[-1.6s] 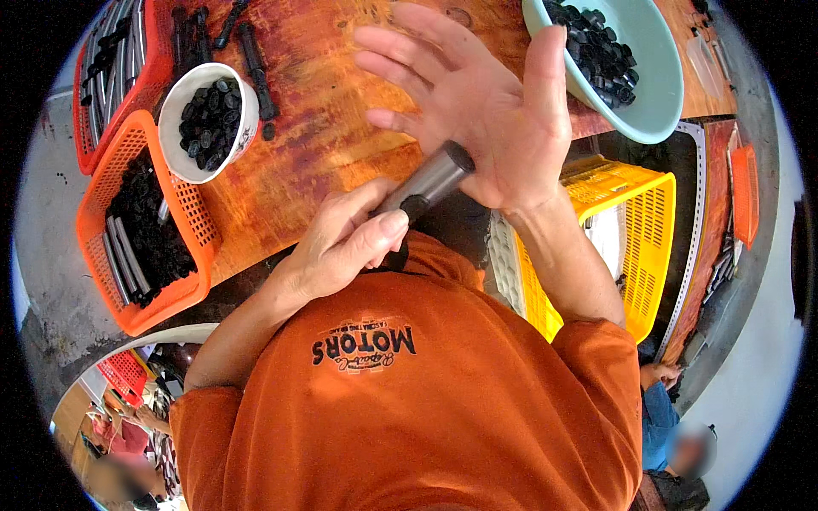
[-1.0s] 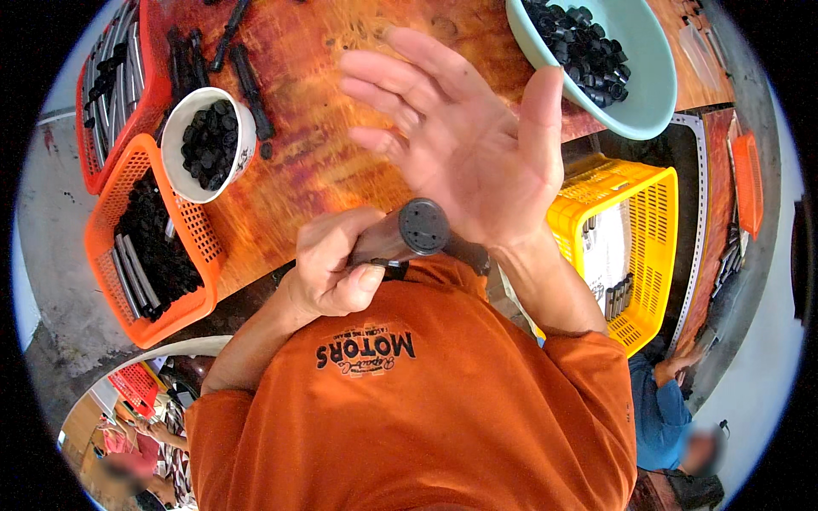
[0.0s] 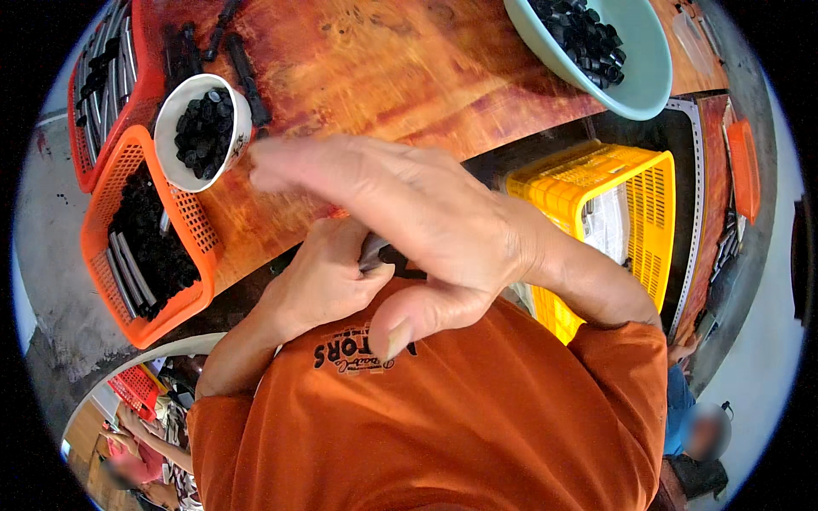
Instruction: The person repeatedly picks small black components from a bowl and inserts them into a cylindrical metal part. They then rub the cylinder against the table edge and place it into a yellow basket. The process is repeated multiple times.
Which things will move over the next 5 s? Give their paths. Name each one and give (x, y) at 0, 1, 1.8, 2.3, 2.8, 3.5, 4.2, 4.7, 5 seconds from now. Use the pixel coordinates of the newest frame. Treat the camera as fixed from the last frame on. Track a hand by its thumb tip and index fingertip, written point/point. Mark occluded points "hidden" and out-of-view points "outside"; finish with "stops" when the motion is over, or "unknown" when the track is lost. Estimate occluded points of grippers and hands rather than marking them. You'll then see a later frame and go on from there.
capped metal cylinder with black button: (373, 252) (350, 138) (640, 225) (590, 197) (585, 196) hidden hidden hidden hidden
left hand: (394, 254)/(398, 209) (364, 166)/(333, 120) (419, 190)/(423, 150) (366, 186)/(362, 155) (359, 191)/(359, 164) (328, 203)/(331, 179) (117, 263)/(109, 256) (146, 247)/(129, 244) (142, 247)/(134, 260)
right hand: (389, 364)/(283, 145) (390, 143)/(404, 104) (640, 219)/(642, 221) (592, 192)/(596, 186) (590, 188)/(591, 182) (606, 199)/(617, 193) (700, 191)/(703, 188) (324, 52)/(351, 3) outside

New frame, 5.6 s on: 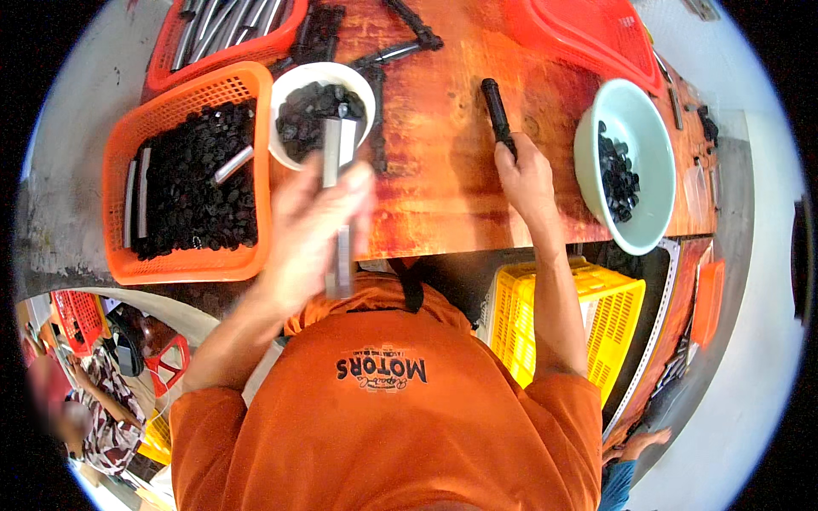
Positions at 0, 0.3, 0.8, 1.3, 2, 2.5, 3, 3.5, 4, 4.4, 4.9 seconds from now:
silver metal tube: (339, 204) (416, 167) (389, 176) (395, 197) (417, 183) (424, 191) (427, 208) (399, 180) (402, 183) (399, 184) (397, 189)
long black plastic insert: (500, 121) (490, 163) (474, 171) (491, 197) (455, 208) (460, 216) (459, 227) (474, 264) (438, 266) (426, 259) (421, 258)
left hand: (358, 160)/(365, 179) (438, 127)/(429, 136) (409, 152)/(398, 145) (367, 136)/(413, 167) (447, 163)/(441, 153) (453, 176)/(446, 165) (463, 192)/(446, 178) (360, 99)/(409, 127) (356, 106)/(404, 137) (343, 102)/(396, 129) (347, 96)/(395, 130)
right hand: (499, 148)/(508, 142) (496, 205)/(491, 194) (521, 183)/(507, 173) (483, 197)/(467, 179) (455, 220)/(433, 231) (458, 226)/(442, 240) (455, 231)/(434, 240) (473, 269)/(457, 284) (441, 270)/(427, 288) (432, 264)/(418, 282) (425, 270)/(419, 281)

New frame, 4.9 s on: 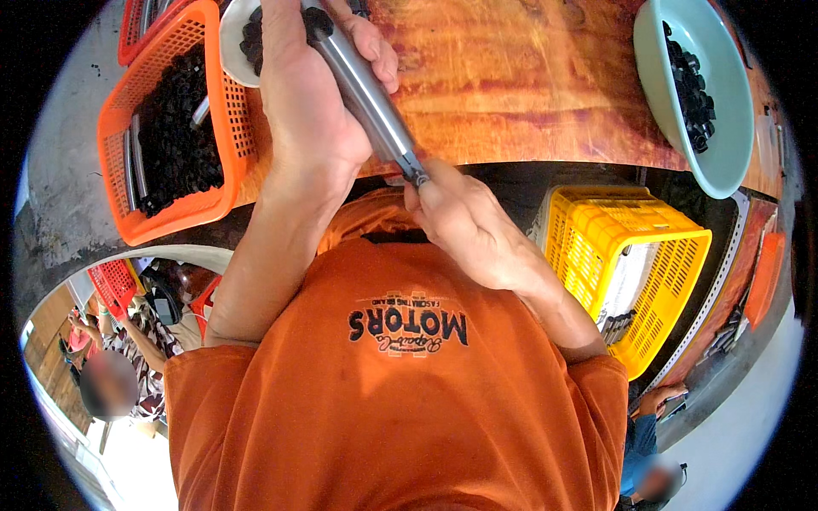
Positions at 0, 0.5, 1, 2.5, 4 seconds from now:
silver metal tube: (355, 79) (355, 76) (347, 79) (372, 57) (407, 47)
long black plastic insert: (414, 171) (413, 164) (408, 167) (465, 170) (470, 138)
left hand: outside/(338, 6) outside/(338, 5) outside/(327, 15) outside outside
right hand: (425, 188)/(425, 203) (424, 181)/(414, 198) (414, 184)/(424, 202) (596, 211)/(548, 97) (619, 114)/(547, 26)

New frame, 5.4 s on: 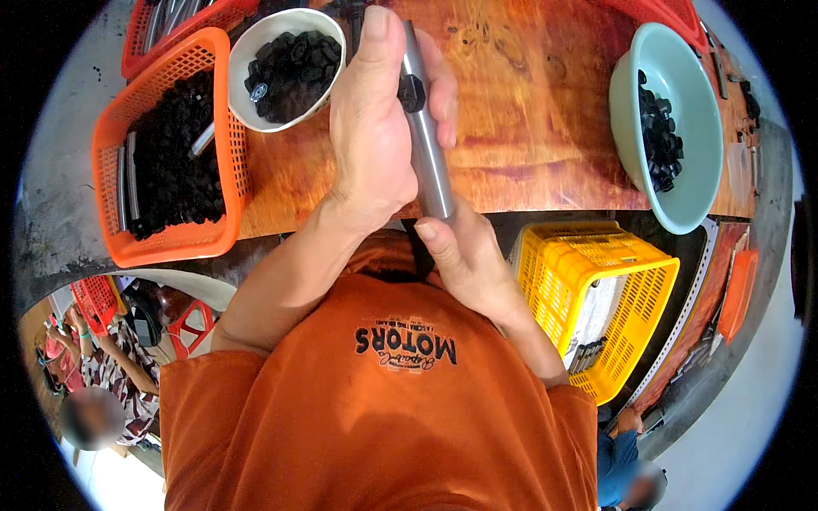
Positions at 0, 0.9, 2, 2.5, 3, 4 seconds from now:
silver metal tube: (423, 125) (403, 130) (420, 142) (421, 144) (421, 144) (465, 169)
left hand: (354, 17)/(432, 50) (339, 45)/(398, 74) (332, 64)/(415, 79) (328, 66)/(419, 76) (321, 67)/(422, 85) (367, 55)/(445, 85)
right hand: (420, 221)/(424, 204) (425, 214)/(414, 210) (446, 227)/(455, 200) (473, 232)/(438, 233) (483, 223)/(443, 252) (479, 291)/(515, 250)

